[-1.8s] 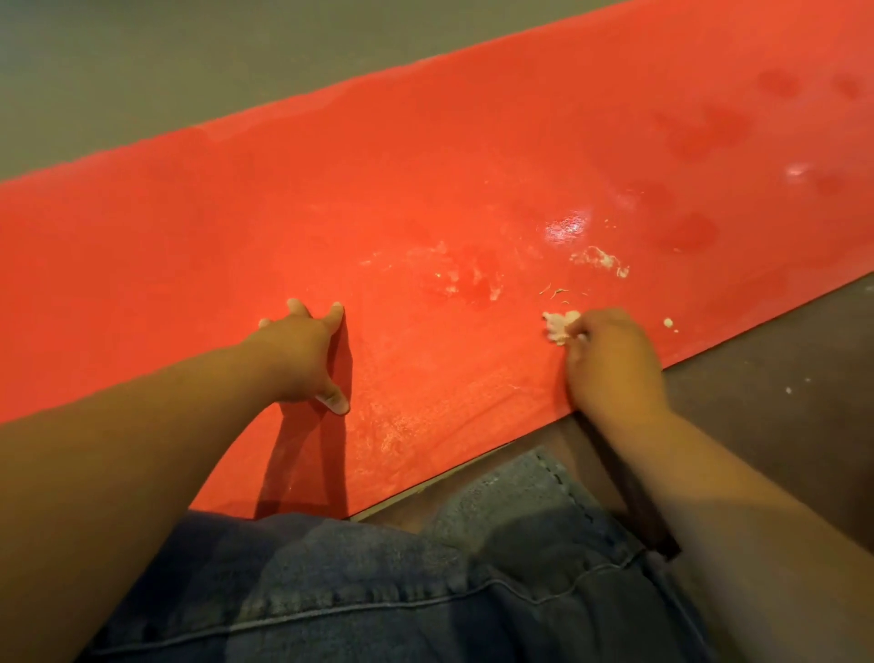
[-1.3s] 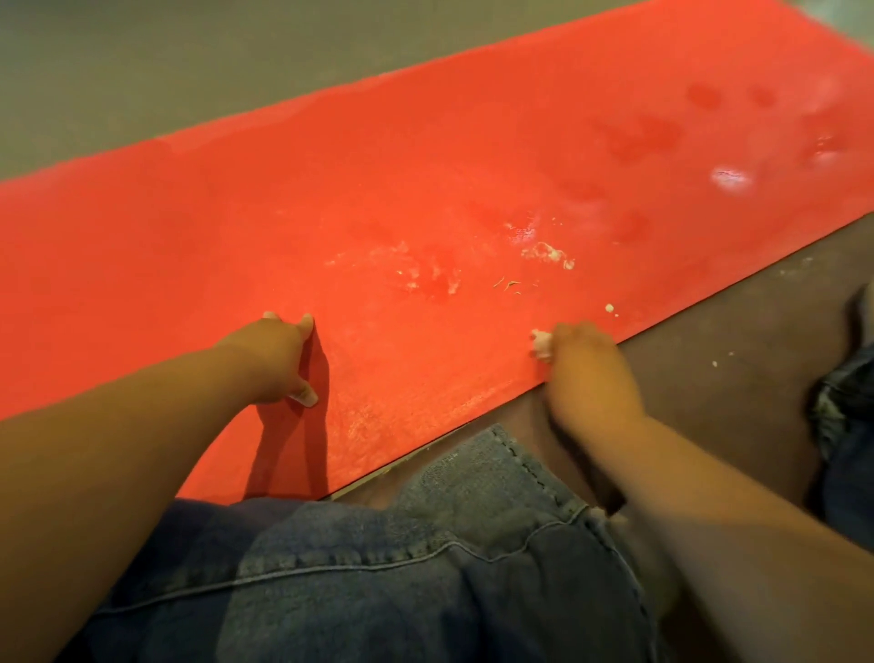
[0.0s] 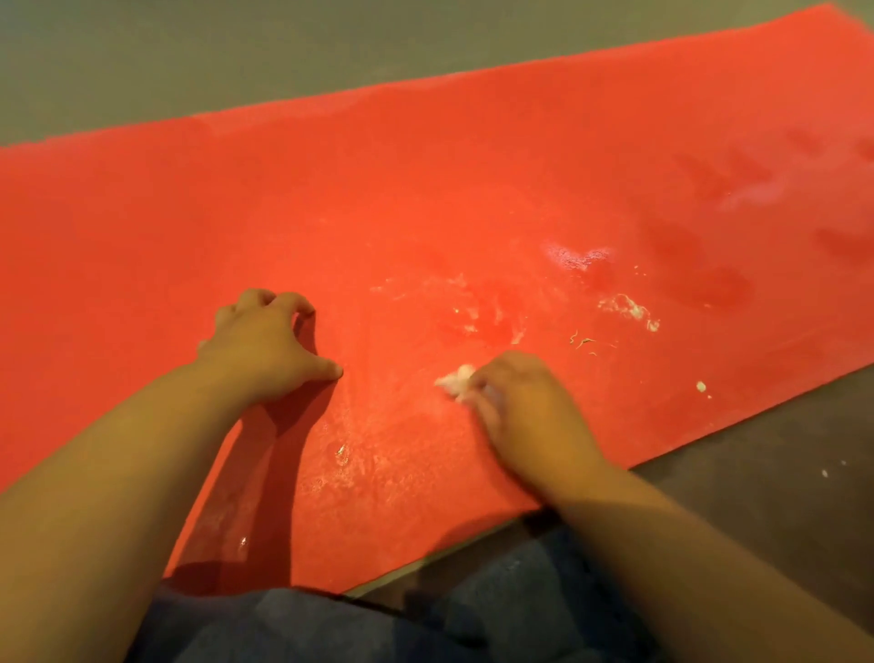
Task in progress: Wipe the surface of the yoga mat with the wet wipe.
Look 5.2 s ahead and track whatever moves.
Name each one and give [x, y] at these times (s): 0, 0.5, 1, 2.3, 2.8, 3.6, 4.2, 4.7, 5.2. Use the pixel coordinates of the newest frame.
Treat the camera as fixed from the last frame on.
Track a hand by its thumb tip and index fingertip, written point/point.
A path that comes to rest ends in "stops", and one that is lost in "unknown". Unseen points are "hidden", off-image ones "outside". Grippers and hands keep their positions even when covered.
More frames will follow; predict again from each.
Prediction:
crumpled white wet wipe: [457, 381] [496, 315] [509, 275] [383, 293] [415, 284] [370, 289] [340, 249] [328, 269] [301, 308]
left hand: [344, 375]/[317, 314] [344, 369]/[332, 298] [335, 360]/[334, 294] [271, 319]/[285, 278] [278, 315]/[296, 282] [347, 325]/[339, 254] [322, 247]/[341, 235] [310, 278]/[327, 267] [295, 319]/[306, 313]
right hand: [471, 392]/[475, 392] [512, 321]/[505, 317] [524, 284]/[514, 278] [401, 303]/[390, 292] [432, 290]/[420, 287] [383, 289]/[377, 307] [492, 322]/[473, 318] stops

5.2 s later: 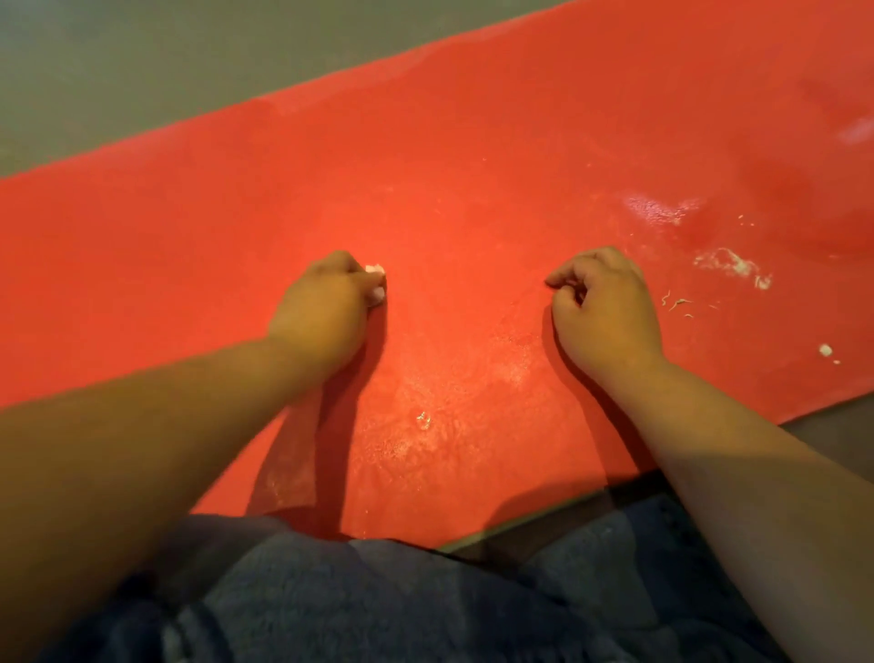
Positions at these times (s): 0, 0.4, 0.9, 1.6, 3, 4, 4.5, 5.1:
crumpled white wet wipe: [376, 278] [404, 360] [482, 239] [316, 290] [303, 209] [269, 188] [236, 209] [298, 121]
left hand: [372, 288]/[380, 283] [374, 402]/[383, 335] [275, 292]/[252, 253] [255, 293]/[248, 262] [238, 235]/[217, 208] [210, 195]/[205, 191] [207, 190]/[199, 169] [211, 176]/[199, 147]
right hand: [571, 290]/[548, 285] [450, 347]/[447, 333] [494, 249]/[481, 247] [327, 305]/[328, 305] [321, 220]/[309, 219] [292, 201]/[272, 197] [251, 215]/[239, 223] [307, 119]/[311, 123]

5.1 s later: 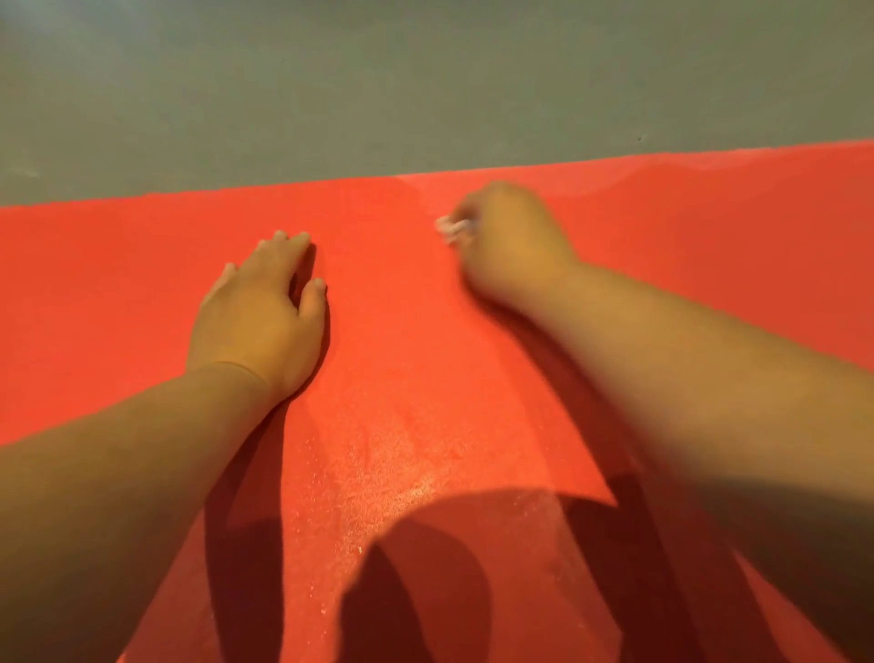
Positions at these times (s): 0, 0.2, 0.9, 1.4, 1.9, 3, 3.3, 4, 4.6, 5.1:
crumpled white wet wipe: [452, 228] [529, 181] [371, 180] [368, 190] [427, 173] [462, 188] [530, 169] [484, 246] [372, 402] [305, 424]
left hand: [310, 282]/[301, 234] [312, 275]/[304, 244] [307, 268]/[300, 238] [305, 269]/[301, 240] [307, 267]/[302, 241] [306, 263]/[306, 242] [302, 260]/[306, 240] [304, 262]/[304, 242] [326, 386]/[346, 334] [224, 464]/[232, 395]
right hand: [466, 229]/[461, 230] [544, 182]/[549, 191] [387, 177]/[388, 183] [376, 186]/[378, 194] [451, 173]/[450, 176] [467, 186]/[468, 186] [534, 171]/[535, 169] [501, 256]/[486, 256] [384, 408]/[373, 419] [327, 428]/[306, 425]

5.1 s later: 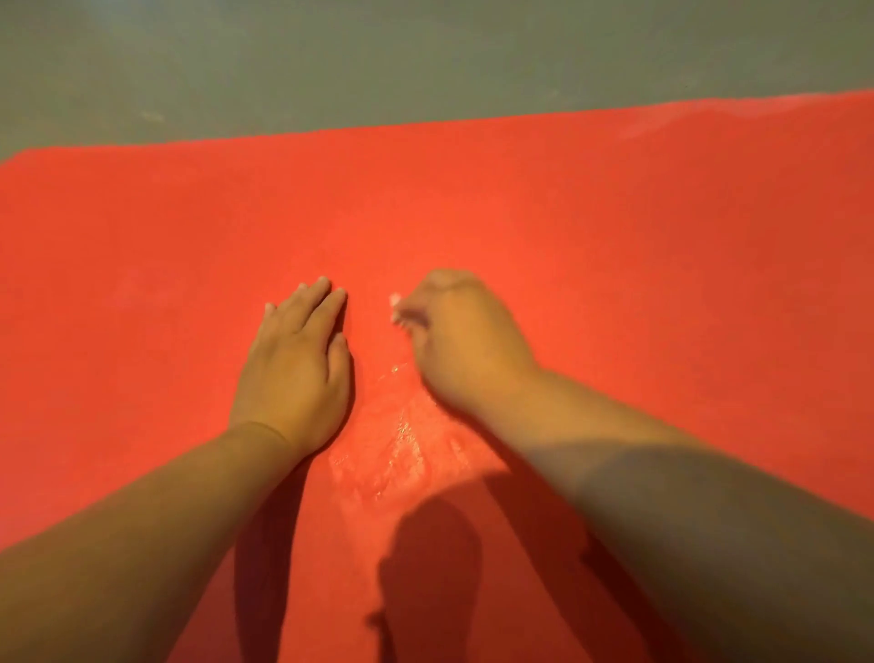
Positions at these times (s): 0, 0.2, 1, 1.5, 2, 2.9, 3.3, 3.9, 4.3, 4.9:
crumpled white wet wipe: [396, 306] [440, 337] [443, 549] outside outside outside outside outside outside outside
left hand: [335, 334]/[338, 286] [327, 331]/[335, 284] [382, 426]/[407, 375] [573, 521]/[590, 471] outside outside outside outside outside outside
right hand: [414, 309]/[396, 309] [458, 338]/[449, 341] [465, 583]/[439, 575] outside outside outside outside outside outside outside

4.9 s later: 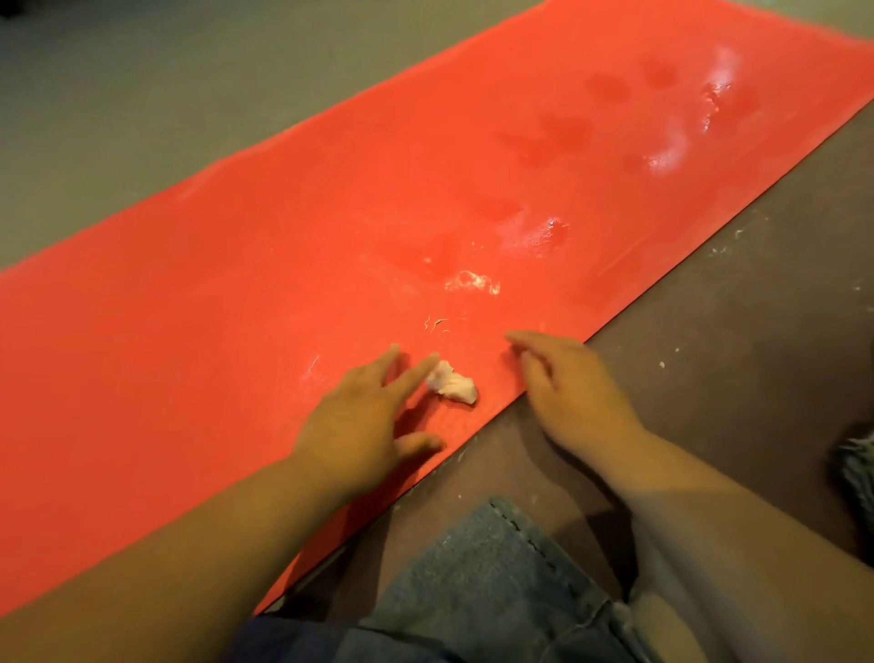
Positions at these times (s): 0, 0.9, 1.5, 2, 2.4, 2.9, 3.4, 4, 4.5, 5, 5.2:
crumpled white wet wipe: [452, 383] [452, 355] [423, 340] [374, 355] [333, 390] [480, 404] [485, 346] [483, 288] [515, 306] [524, 304] [432, 256]
left hand: [445, 440]/[440, 350] [445, 360]/[454, 355] [410, 343]/[424, 342] [360, 364]/[369, 363] [320, 401]/[329, 394] [462, 417]/[473, 407] [492, 353]/[483, 345] [480, 291]/[480, 287] [513, 313]/[517, 315] [525, 309]/[523, 315] [428, 254]/[432, 253]
right hand: [528, 352]/[506, 328] [541, 356]/[527, 342] [545, 357]/[527, 344] [546, 355]/[526, 346] [544, 356]/[525, 347] [549, 360]/[529, 352] [554, 352]/[532, 346] [552, 351]/[529, 343] [557, 345]/[535, 340] stops

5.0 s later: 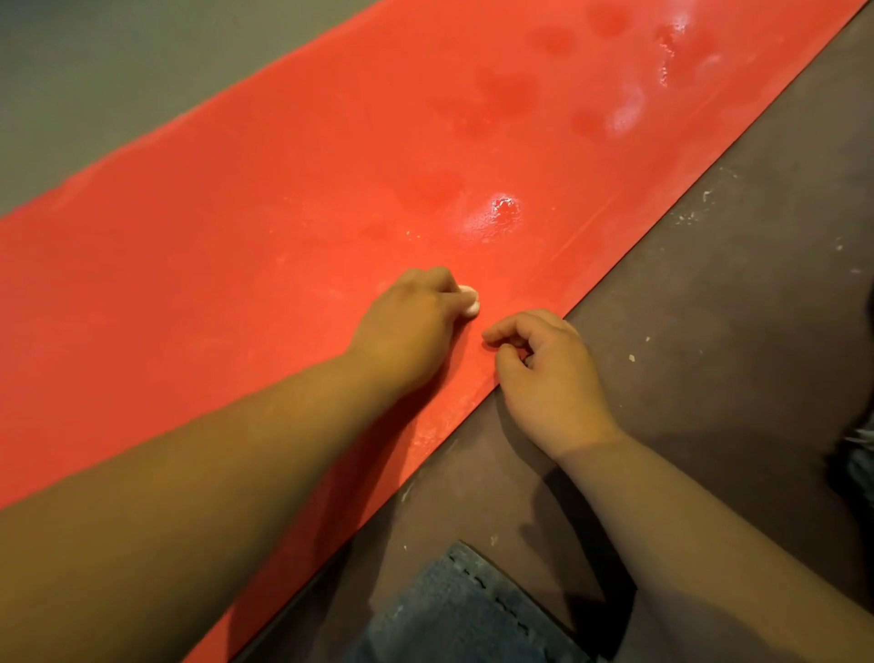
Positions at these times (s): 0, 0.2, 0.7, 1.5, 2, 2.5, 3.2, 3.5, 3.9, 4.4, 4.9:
crumpled white wet wipe: [468, 301] [360, 252] [463, 280] [465, 294] [452, 284] [457, 269] [358, 323] [410, 256] [445, 248] [406, 252] [440, 272]
left hand: [468, 307]/[469, 313] [354, 250]/[360, 247] [372, 310]/[380, 261] [300, 350]/[300, 302] [300, 343]/[301, 299] [298, 346]/[298, 298] stops
right hand: [510, 347]/[482, 341] [507, 343]/[478, 339] [455, 282]/[459, 265] [467, 294]/[467, 291] [453, 283]/[453, 283] [461, 267]/[457, 266] [372, 333]/[357, 333] [418, 259]/[412, 258] [452, 250]/[446, 245] [425, 263]/[404, 254] [450, 275]/[448, 277]

